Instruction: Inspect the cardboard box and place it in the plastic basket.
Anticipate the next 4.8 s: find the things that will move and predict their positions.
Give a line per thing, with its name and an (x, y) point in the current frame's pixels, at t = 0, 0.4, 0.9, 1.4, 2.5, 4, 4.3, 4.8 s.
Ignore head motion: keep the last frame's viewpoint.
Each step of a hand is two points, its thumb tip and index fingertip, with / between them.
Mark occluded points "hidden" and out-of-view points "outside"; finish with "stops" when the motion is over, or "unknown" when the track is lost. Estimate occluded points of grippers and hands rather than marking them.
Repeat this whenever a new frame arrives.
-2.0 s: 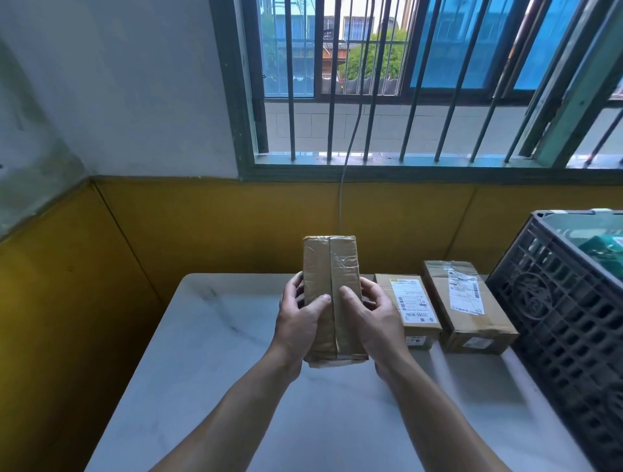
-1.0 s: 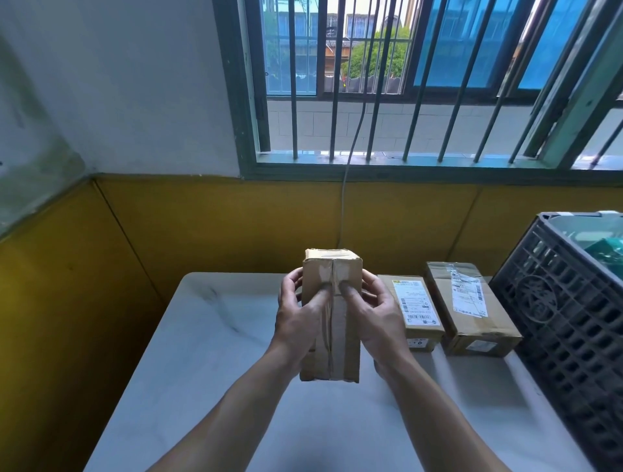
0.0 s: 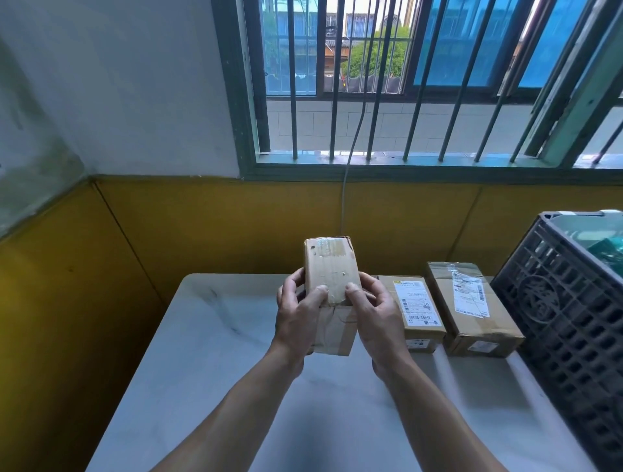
taped brown cardboard box: (331, 296) (333, 292) (333, 296) (333, 302) (331, 294) (333, 303) (336, 311) (331, 305)
left hand: (325, 287)/(314, 268) (332, 287)/(310, 262) (323, 285)/(309, 265) (320, 280)/(310, 264) (317, 272)/(308, 261) (318, 274)/(307, 273) (321, 276)/(314, 269) (304, 257)/(308, 273)
right hand: (348, 283)/(354, 270) (345, 286)/(352, 277) (349, 282)/(353, 274) (352, 280)/(352, 275) (353, 277)/(355, 273) (344, 292)/(351, 285) (346, 286)/(352, 282) (341, 291)/(347, 279)

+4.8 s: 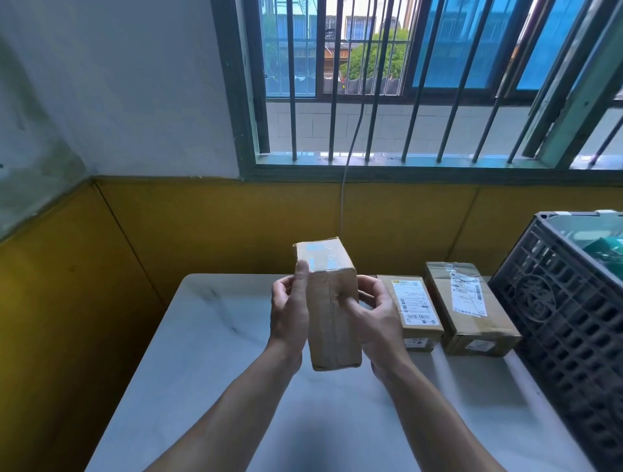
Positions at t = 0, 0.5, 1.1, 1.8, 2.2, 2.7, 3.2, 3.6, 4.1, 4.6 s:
taped brown cardboard box: (329, 303) (326, 287) (322, 287) (329, 298) (327, 289) (325, 278) (322, 270) (332, 281) (370, 297) (417, 304)
left hand: (302, 255)/(307, 272) (306, 286)/(309, 263) (304, 272)/(308, 271) (310, 267)/(310, 263) (332, 283)/(323, 270) (318, 286)/(278, 269) (285, 275)/(274, 263) (282, 269)/(287, 262) (278, 261)/(281, 279) (347, 294)/(347, 282)
right hand: (339, 289)/(345, 278) (343, 282)/(350, 278) (340, 297)/(346, 276) (353, 281)/(345, 284) (373, 294)/(355, 291) (375, 297)/(363, 276) (363, 299)/(358, 281) (395, 269)/(395, 262) (437, 270)/(421, 269) (483, 298)/(470, 293)

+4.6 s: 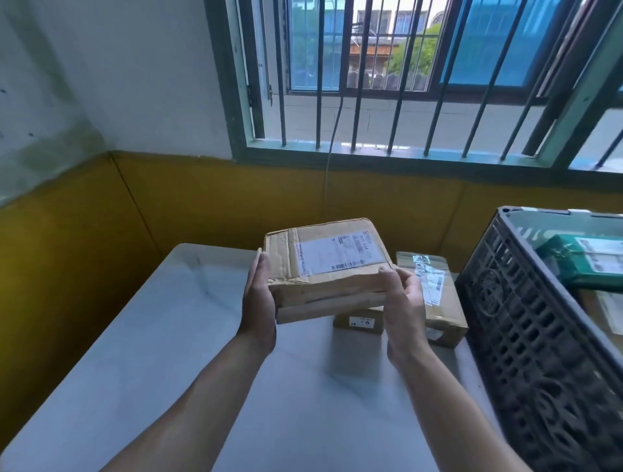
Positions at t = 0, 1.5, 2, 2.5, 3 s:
taped brown cardboard box: (327, 270) outside outside outside outside
left hand: (263, 253)/(277, 248) outside outside outside/(617, 357) outside
right hand: (380, 266)/(380, 265) outside outside outside outside

